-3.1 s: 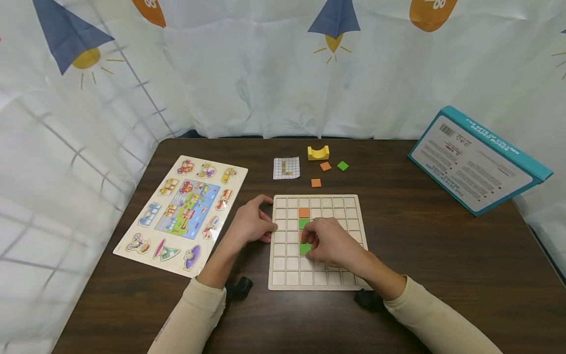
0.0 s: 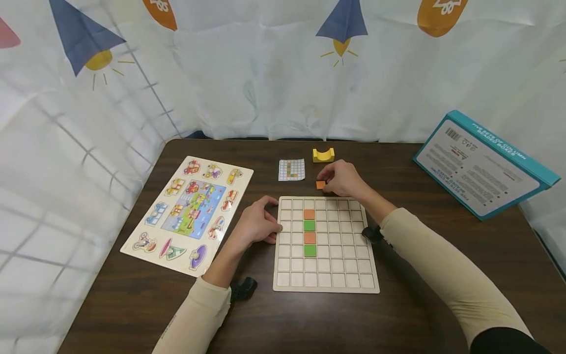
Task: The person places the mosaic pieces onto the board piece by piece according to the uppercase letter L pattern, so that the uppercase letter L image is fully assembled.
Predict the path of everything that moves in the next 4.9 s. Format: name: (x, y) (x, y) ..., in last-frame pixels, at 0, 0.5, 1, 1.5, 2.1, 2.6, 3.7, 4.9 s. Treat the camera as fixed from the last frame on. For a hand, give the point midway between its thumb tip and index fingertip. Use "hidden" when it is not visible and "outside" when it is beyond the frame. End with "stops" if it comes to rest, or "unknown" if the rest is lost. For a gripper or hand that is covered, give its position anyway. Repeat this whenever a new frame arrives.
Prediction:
orange square mosaic tile: (320, 184) (321, 184) (322, 185) (323, 184) (323, 188) (324, 193) (320, 229) (312, 258)
right hand: (313, 185) (313, 186) (314, 186) (316, 186) (317, 190) (317, 195) (313, 233) (305, 264)

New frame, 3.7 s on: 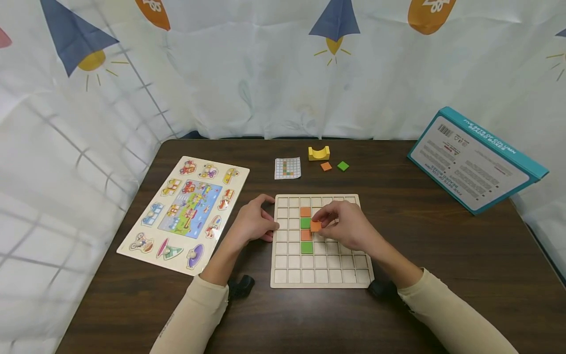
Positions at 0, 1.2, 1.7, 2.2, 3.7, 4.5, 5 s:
orange square mosaic tile: (316, 226) (308, 255) (308, 260) stops
right hand: (309, 230) (302, 261) (303, 264) (302, 265) (315, 232) (332, 186) (339, 168)

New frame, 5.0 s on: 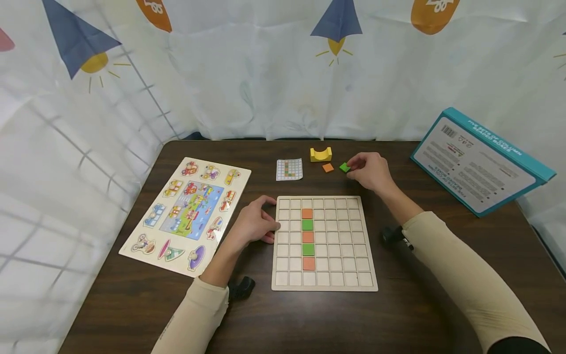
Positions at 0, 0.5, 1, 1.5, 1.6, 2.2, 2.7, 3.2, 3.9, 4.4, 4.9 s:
green square mosaic tile: (345, 167) (345, 167) (344, 168) (344, 168) (344, 168) (345, 171) (345, 173) (340, 180) (336, 195) (332, 209) (329, 223)
right hand: (341, 169) (340, 166) (339, 167) (338, 167) (338, 167) (341, 170) (339, 173) (336, 181) (330, 199) (326, 213) (325, 226)

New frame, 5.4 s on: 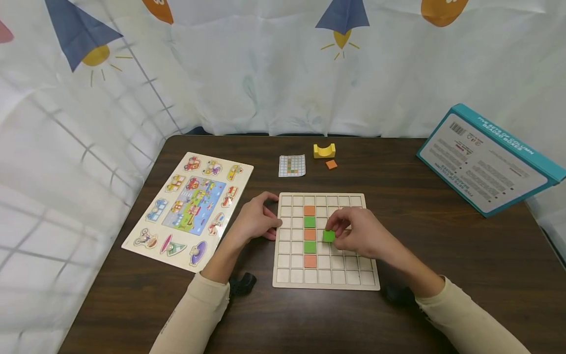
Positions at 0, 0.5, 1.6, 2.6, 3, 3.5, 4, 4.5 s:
green square mosaic tile: (328, 236) (327, 248) (325, 260) stops
right hand: (325, 240) (323, 252) (320, 266) (317, 266) (319, 251) (330, 205) (332, 176) (329, 166)

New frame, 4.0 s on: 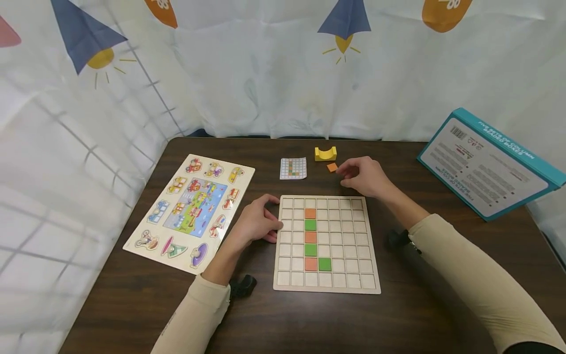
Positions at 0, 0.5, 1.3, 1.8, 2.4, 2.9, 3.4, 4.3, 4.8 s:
orange square mosaic tile: (333, 167) (333, 167) (332, 168) (333, 169) (335, 171) (337, 177) (339, 185) (340, 214) (340, 233)
right hand: (333, 179) (330, 168) (326, 168) (326, 169) (329, 172) (331, 177) (332, 187) (332, 216) (332, 237)

